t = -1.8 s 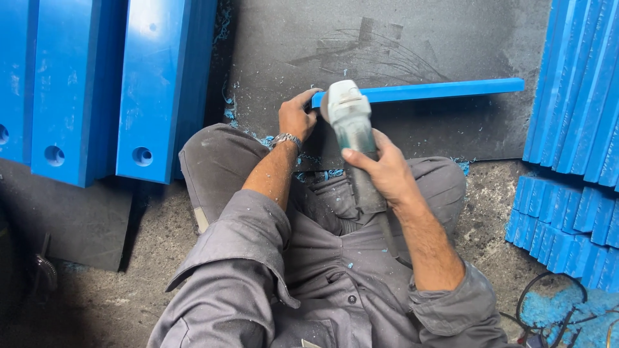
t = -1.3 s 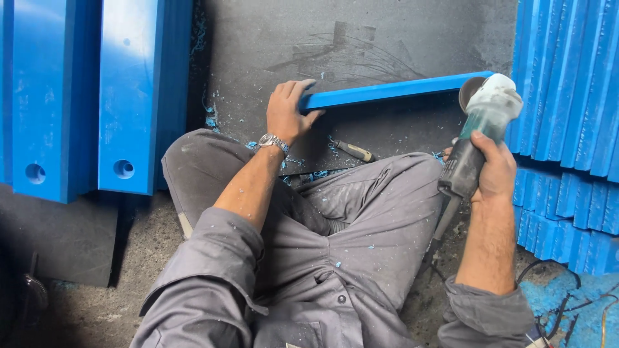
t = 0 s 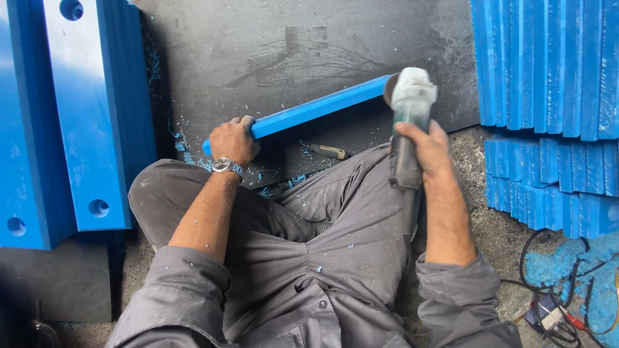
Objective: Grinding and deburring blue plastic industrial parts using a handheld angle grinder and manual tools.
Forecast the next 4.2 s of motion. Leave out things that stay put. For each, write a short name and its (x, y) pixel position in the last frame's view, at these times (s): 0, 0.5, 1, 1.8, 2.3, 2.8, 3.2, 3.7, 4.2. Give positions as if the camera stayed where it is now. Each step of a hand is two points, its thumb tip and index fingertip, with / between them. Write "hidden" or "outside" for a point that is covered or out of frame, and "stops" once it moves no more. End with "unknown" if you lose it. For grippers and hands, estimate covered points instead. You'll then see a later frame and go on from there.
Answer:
white and teal angle grinder: (409, 126) (456, 174) (487, 218) (465, 251) (412, 242) (452, 250) (430, 249) (412, 280) (444, 274)
blue plastic bar with two holes: (300, 114) (298, 109) (342, 69) (357, 143) (349, 145) (346, 146) (342, 149) (348, 141) (348, 143)
left hand: (249, 139)/(250, 125) (317, 112)/(311, 96) (332, 90)/(327, 69) (343, 174)/(357, 163) (344, 178)/(358, 164) (341, 175)/(352, 165) (341, 178)/(348, 167) (355, 189)/(354, 176) (355, 191)/(354, 178)
right hand: (400, 125)/(404, 119) (456, 181)/(445, 163) (483, 235)/(471, 210) (439, 292)/(445, 253) (393, 291)/(416, 240) (425, 289)/(430, 250) (410, 291)/(420, 247) (406, 329)/(411, 276) (434, 307)/(433, 270)

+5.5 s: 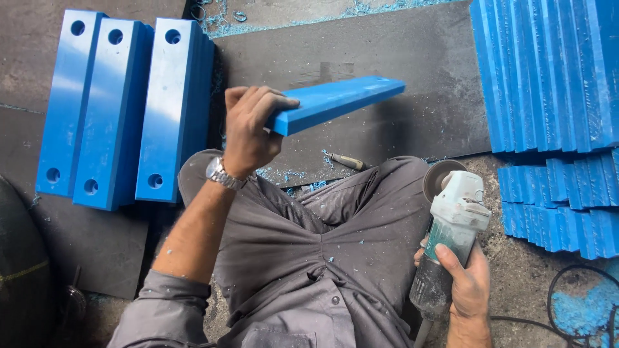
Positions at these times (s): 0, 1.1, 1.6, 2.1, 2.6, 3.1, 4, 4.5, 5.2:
white and teal angle grinder: (449, 235) (371, 187) (354, 184) (344, 180) (309, 166) (387, 143) (459, 165) (418, 168) (417, 170)
blue plastic bar with two holes: (340, 102) (350, 101) (348, 94) (352, 98) (353, 92) (351, 99) (336, 98) (340, 94) (346, 92)
left hand: (283, 119)/(293, 105) (284, 120)/(284, 104) (288, 118)/(275, 102) (290, 120)/(284, 101) (295, 118)/(287, 101) (286, 122)/(283, 102) (271, 111)/(262, 113) (267, 127)/(275, 131) (289, 117)/(268, 96)
right hand: (441, 247)/(439, 229) (363, 206)/(370, 192) (345, 199)/(354, 185) (337, 197)/(343, 182) (304, 185)/(310, 169) (385, 149)/(383, 146) (464, 174)/(449, 164) (425, 177)/(406, 167) (427, 178)/(405, 166)

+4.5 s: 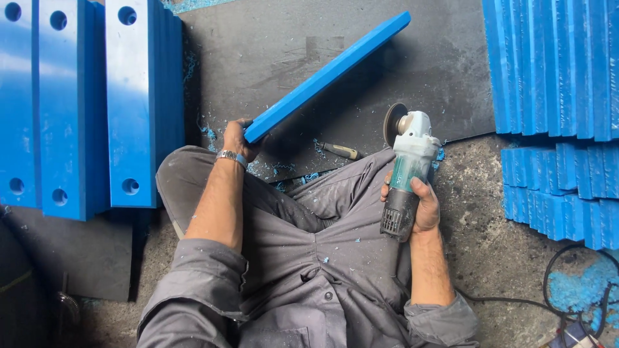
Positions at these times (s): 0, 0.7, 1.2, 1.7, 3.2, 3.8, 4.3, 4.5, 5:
white and teal angle grinder: (408, 172) (402, 173) (400, 174) (417, 176) (478, 242) (471, 240) (337, 254) stops
blue plastic bar with two holes: (326, 77) (331, 82) (332, 82) (329, 88) (346, 83) (349, 81) (337, 99) (326, 101) (344, 103)
small hand deburring tool: (339, 150) (339, 150) (339, 150) (339, 150) (339, 150) (339, 150) (339, 150) (329, 143) (310, 117)
left hand: (249, 119)/(258, 121) (269, 113)/(243, 91) (276, 119)/(273, 90) (307, 122)/(314, 85) (279, 116)/(268, 103) (280, 113)/(274, 106) (285, 146)/(279, 106) (277, 141)/(266, 98) (290, 140)/(283, 99)
right hand: (416, 181)/(397, 165) (418, 181)/(396, 163) (418, 180)/(396, 162) (421, 182)/(397, 163) (445, 254)/(484, 242) (450, 251)/(476, 248) (350, 157)/(356, 141) (333, 152)/(337, 140) (313, 124)/(317, 111)

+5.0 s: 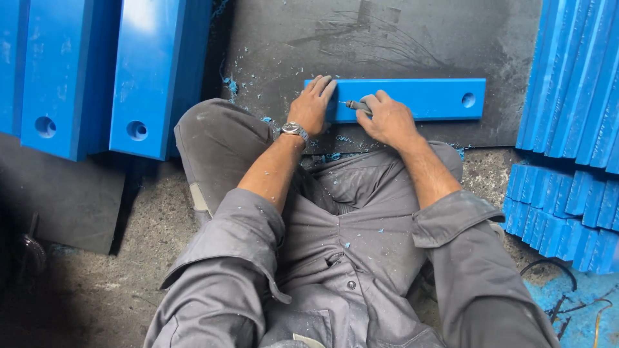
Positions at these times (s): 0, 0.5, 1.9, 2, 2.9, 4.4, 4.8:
blue plastic bar with two holes: (395, 100) (387, 92) (361, 89) (361, 92) (356, 98) (382, 86) (275, 43)
small hand deburring tool: (361, 106) (337, 83) (461, 98) (458, 99) (436, 92) (463, 149) (456, 152)
left hand: (326, 124)/(335, 80) (324, 116)/(314, 65) (337, 118)/(343, 62) (333, 110)/(353, 75) (353, 128)/(374, 76) (372, 117)/(378, 63) (286, 87)/(247, 33)
right hand: (360, 114)/(366, 101) (337, 87)/(345, 82) (448, 104)/(460, 99) (447, 101)/(459, 95) (433, 99)/(434, 90) (458, 150)/(463, 145) (449, 151)/(458, 148)

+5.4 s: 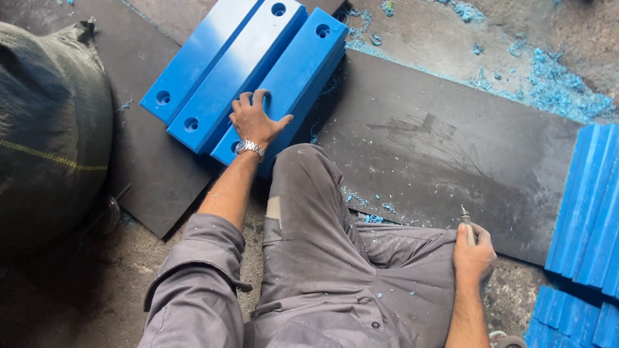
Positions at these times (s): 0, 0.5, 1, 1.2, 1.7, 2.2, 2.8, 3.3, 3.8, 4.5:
white and teal angle grinder: (505, 341) (505, 341) (505, 341) (505, 341) (505, 341) (505, 341) (505, 341) (505, 341) (475, 345) outside
blue plastic bar with two holes: (280, 89) (336, 80) stops
small hand deburring tool: (468, 229) (410, 209) (455, 229) stops
blue plastic bar with two holes: hidden hidden outside outside outside outside (540, 241) (480, 177) (484, 178) (500, 183)
left hand: (290, 121)/(267, 96) (402, 172)/(400, 157) (412, 201)/(407, 192) (427, 210)/(423, 200) (470, 302)/(469, 290) (513, 322)/(487, 341) (454, 183)/(489, 221) (425, 162)/(470, 192) (425, 165)/(465, 191) (447, 168)/(486, 190)
right hand: (463, 226)/(473, 226) (409, 214)/(413, 205) (473, 241)/(492, 239) outside outside outside (450, 286)/(483, 269) (470, 287)/(498, 284) (440, 342)/outside outside/(507, 345)

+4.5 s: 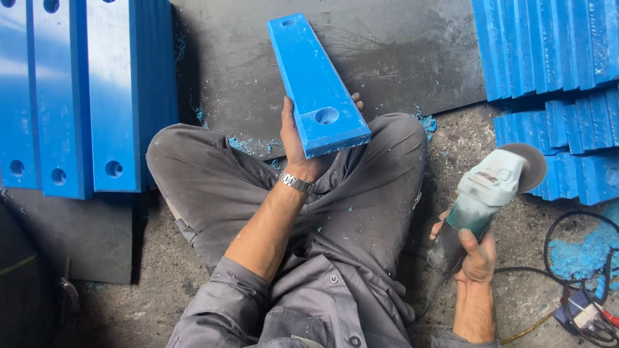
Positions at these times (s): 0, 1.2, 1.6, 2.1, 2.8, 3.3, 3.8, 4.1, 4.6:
white and teal angle grinder: (481, 205) (411, 177) (412, 178) (394, 183) (376, 188) (378, 188) (445, 194) (382, 223) (446, 207)
blue plastic bar with two holes: (312, 81) (311, 79) (312, 77) (315, 80) (318, 79) (318, 79) (314, 86) (324, 86) (317, 95)
left hand: (282, 96)/(339, 87) (283, 84)/(322, 76) (282, 79)/(324, 71) (290, 79)/(331, 69) (294, 79)/(335, 70) (294, 80)/(334, 70) (287, 87)/(331, 76) (299, 94)/(335, 86) (293, 106)/(338, 98)
right hand: (465, 234)/(455, 208) (405, 212)/(392, 189) (405, 213)/(388, 195) (389, 217)/(375, 196) (368, 224)/(362, 201) (367, 223)/(365, 204) (447, 216)/(423, 196) (383, 257)/(372, 237) (450, 221)/(425, 212)

